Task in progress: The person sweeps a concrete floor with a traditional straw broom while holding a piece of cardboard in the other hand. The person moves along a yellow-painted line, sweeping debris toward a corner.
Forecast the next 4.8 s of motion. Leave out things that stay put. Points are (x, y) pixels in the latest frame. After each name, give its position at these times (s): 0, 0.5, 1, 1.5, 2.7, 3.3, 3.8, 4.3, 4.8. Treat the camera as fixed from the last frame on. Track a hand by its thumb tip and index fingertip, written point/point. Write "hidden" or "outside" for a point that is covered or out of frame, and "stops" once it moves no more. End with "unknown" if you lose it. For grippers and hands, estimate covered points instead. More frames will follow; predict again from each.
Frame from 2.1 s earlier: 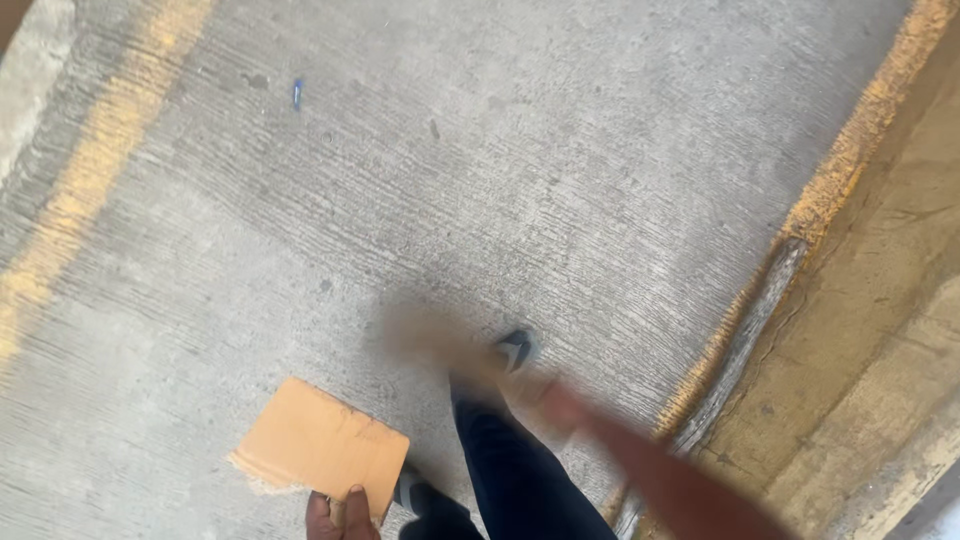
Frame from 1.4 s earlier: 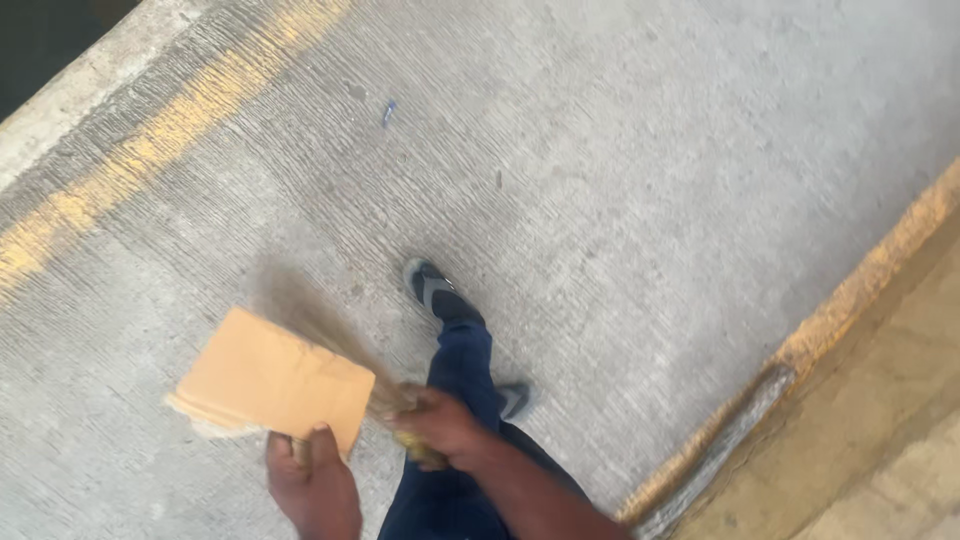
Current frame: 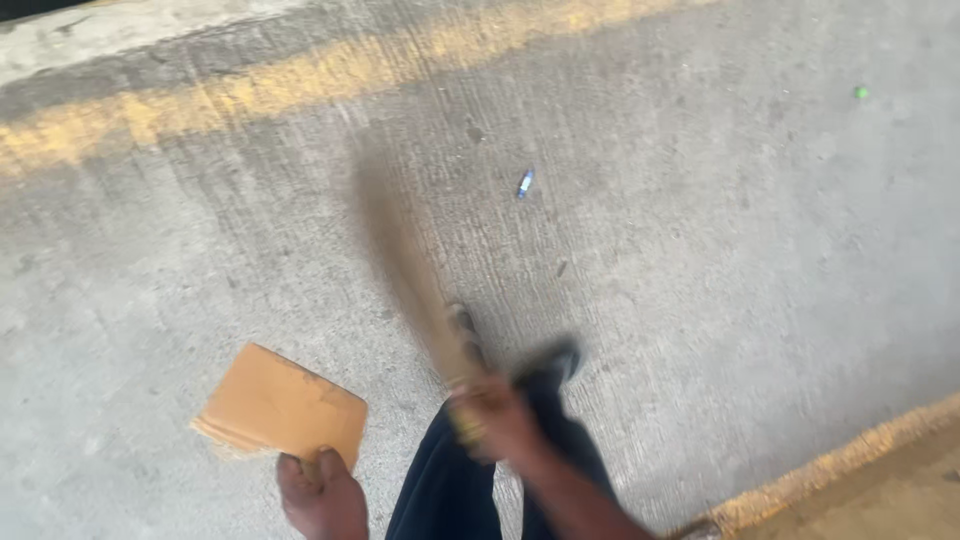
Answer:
straw hand broom: (420, 300) (738, 241) (588, 179) (618, 173) (648, 8) (541, 76) (882, 143) outside (910, 348)
torn piece of cardboard: (282, 407) (301, 368) (430, 269) (471, 216) (389, 90) (513, 13) (748, 55) (878, 21) outside
small blue wrapper: (525, 183) (631, 149) (723, 145) (723, 145) (723, 145) (723, 145) (723, 145) (780, 112) (890, 76)
left hand: (322, 447)/(308, 437) (351, 408)/(328, 395) (478, 316)/(466, 314) (522, 259)/(506, 251) (431, 133)/(409, 128) (551, 74)/(531, 58) (774, 109)/(757, 94) (889, 78)/(874, 57) outside
right hand: (472, 391)/(472, 375) (699, 301)/(691, 304) (642, 249)/(631, 244) (659, 261)/(652, 246) (671, 60)/(661, 64) (599, 157)/(589, 155) (862, 224)/(865, 202) outside (889, 315)/(862, 332)

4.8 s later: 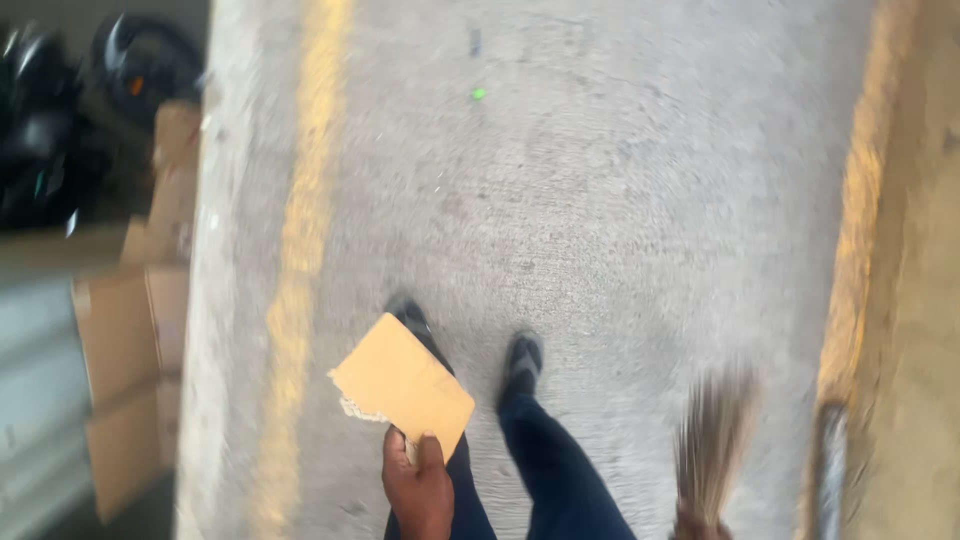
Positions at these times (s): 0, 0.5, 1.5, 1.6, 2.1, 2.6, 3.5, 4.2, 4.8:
straw hand broom: (710, 457) (482, 181) (662, 259) (682, 301) (595, 188) (728, 521) (797, 455) (880, 447) (920, 196)
torn piece of cardboard: (402, 384) (314, 356) (349, 314) (361, 312) (463, 332) (597, 310) (752, 214) (816, 152) (923, 159)
left hand: (425, 433)/(416, 415) (331, 401)/(325, 379) (357, 365)/(350, 342) (368, 362)/(357, 340) (470, 374)/(466, 352) (598, 354)/(592, 334) (752, 251)/(741, 234) (819, 184)/(808, 171) (938, 195)/(918, 184)
right hand: (660, 476)/(671, 471) (446, 268)/(478, 242) (571, 352)/(616, 347) (582, 388)/(627, 385) (589, 295)/(604, 261) (673, 481)/(675, 490) (751, 426)/(757, 426) (854, 418)/(837, 418) (908, 292)/(935, 272)

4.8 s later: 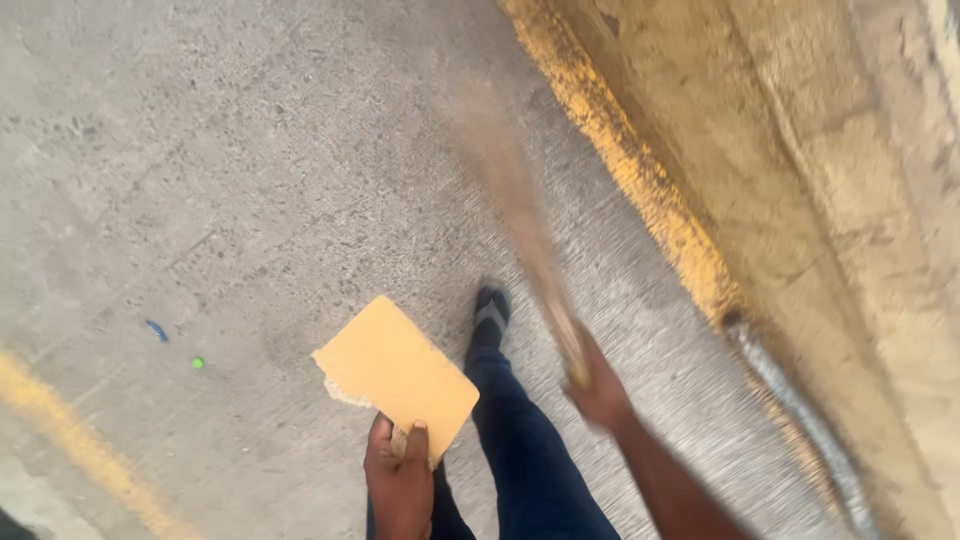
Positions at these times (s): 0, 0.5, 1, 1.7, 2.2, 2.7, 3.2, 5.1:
straw hand broom: (528, 247) (425, 195) (536, 316) (533, 224) outside outside (321, 102) (35, 177)
torn piece of cardboard: (396, 372) (374, 397) (281, 406) (203, 382) (196, 211) (204, 201) (257, 281) (172, 493)
left hand: (416, 428)/(410, 403) (406, 434)/(389, 413) (318, 437)/(310, 417) (236, 404)/(233, 388) (226, 225)/(225, 219) (238, 205)/(242, 204) (284, 274)/(280, 279) (191, 457)/(191, 462)
right hand: (564, 386)/(588, 328) (476, 268)/(473, 233) (502, 319)/(505, 326) (532, 267)/(540, 266) (406, 69)/(387, 11) outside (319, 135)/(332, 137) (90, 152)/(145, 164)

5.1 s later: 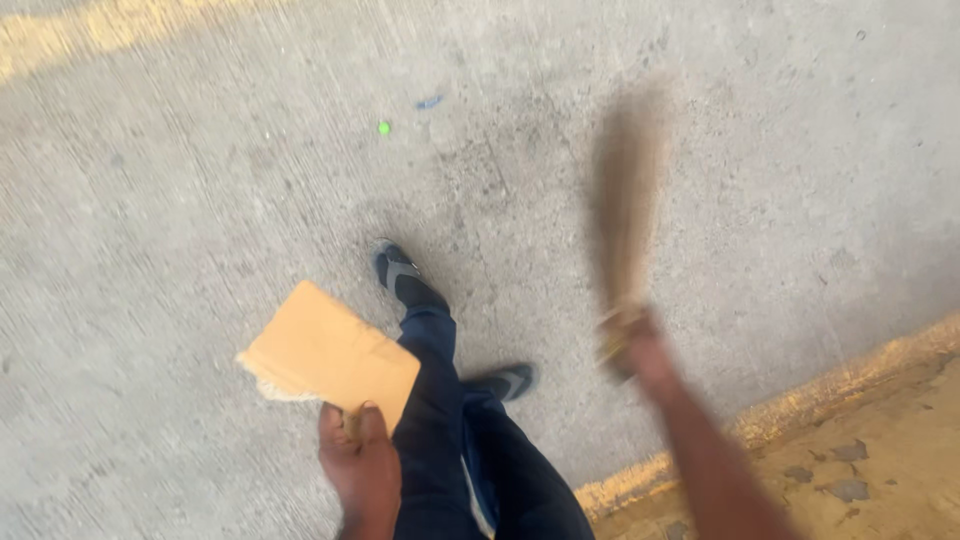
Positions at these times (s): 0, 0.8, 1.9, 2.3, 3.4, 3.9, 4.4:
straw hand broom: (624, 233) (503, 160) (188, 156) outside outside outside outside
torn piece of cardboard: (329, 355) (163, 224) (91, 138) (171, 78) outside outside outside
small green bottle cap: (384, 127) outside hidden hidden hidden hidden hidden
left hand: (369, 405)/(358, 385) (206, 271)/(199, 257) (149, 176)/(139, 167) (215, 107)/(211, 105) outside outside outside
right hand: (631, 304)/(606, 317) (483, 237)/(493, 237) (256, 197)/(264, 195) (559, 26)/(556, 37) outside outside outside

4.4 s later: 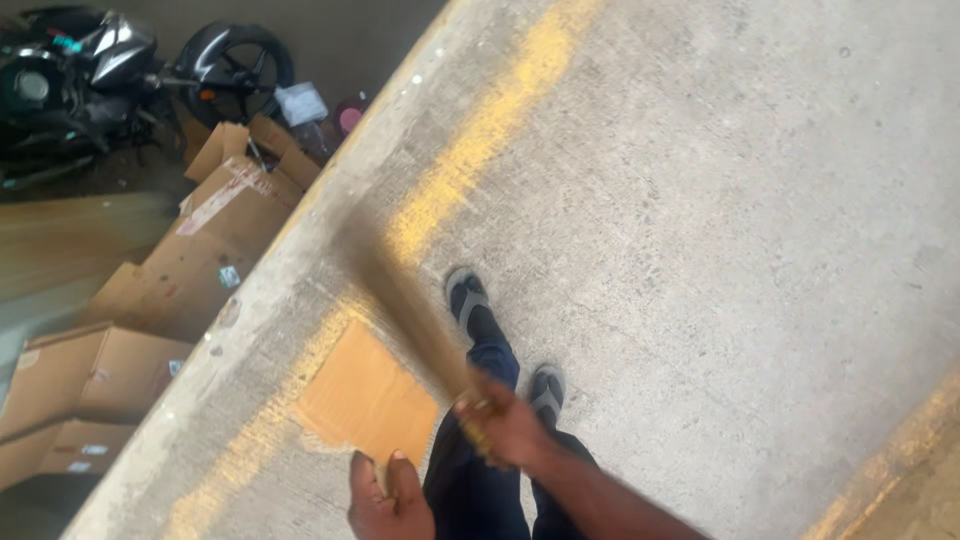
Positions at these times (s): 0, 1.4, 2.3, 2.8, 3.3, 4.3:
straw hand broom: (417, 327) (762, 47) (729, 145) (955, 332) outside outside
torn piece of cardboard: (366, 397) (511, 150) (740, 4) outside outside outside
left hand: (394, 452)/(380, 433) (540, 204)/(521, 184) (758, 67)/(736, 48) (892, 26)/(873, 16) outside outside
right hand: (478, 387)/(473, 373) (728, 141)/(740, 141) (794, 192)/(778, 196) (868, 330)/(858, 339) (904, 26)/(895, 40) outside

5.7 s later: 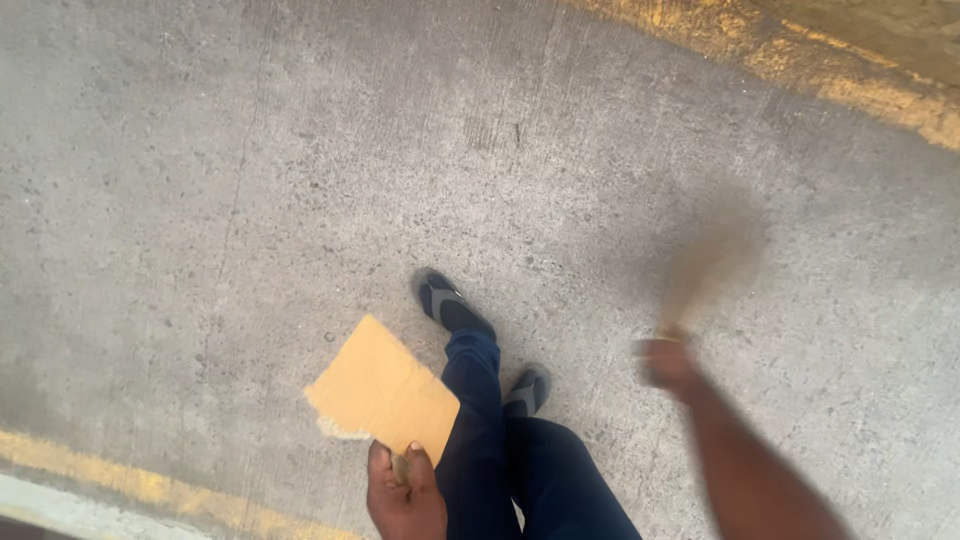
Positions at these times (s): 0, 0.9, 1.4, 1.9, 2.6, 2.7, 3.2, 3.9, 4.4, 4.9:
straw hand broom: (698, 285) (669, 172) (821, 203) (511, 122) outside outside (488, 22) outside outside (43, 76)
torn piece of cardboard: (382, 388) (382, 287) (501, 167) (546, 128) (312, 146) (278, 163) (219, 175) (85, 175) (53, 74) (132, 167)
left hand: (413, 448)/(401, 421) (418, 342)/(407, 319) (532, 229)/(526, 212) (587, 186)/(577, 168) (366, 180)/(356, 171) (330, 192)/(315, 185) (260, 196)/(247, 187) (126, 168)/(120, 173) (71, 34)/(84, 56) (134, 109)/(149, 134)
right hand: (633, 366)/(638, 345) (629, 255)/(630, 246) (791, 333)/(836, 300) (575, 199)/(567, 168) (568, 115)/(585, 99) (446, 89)/(454, 64) (460, 123)/(482, 94) outside outside outside

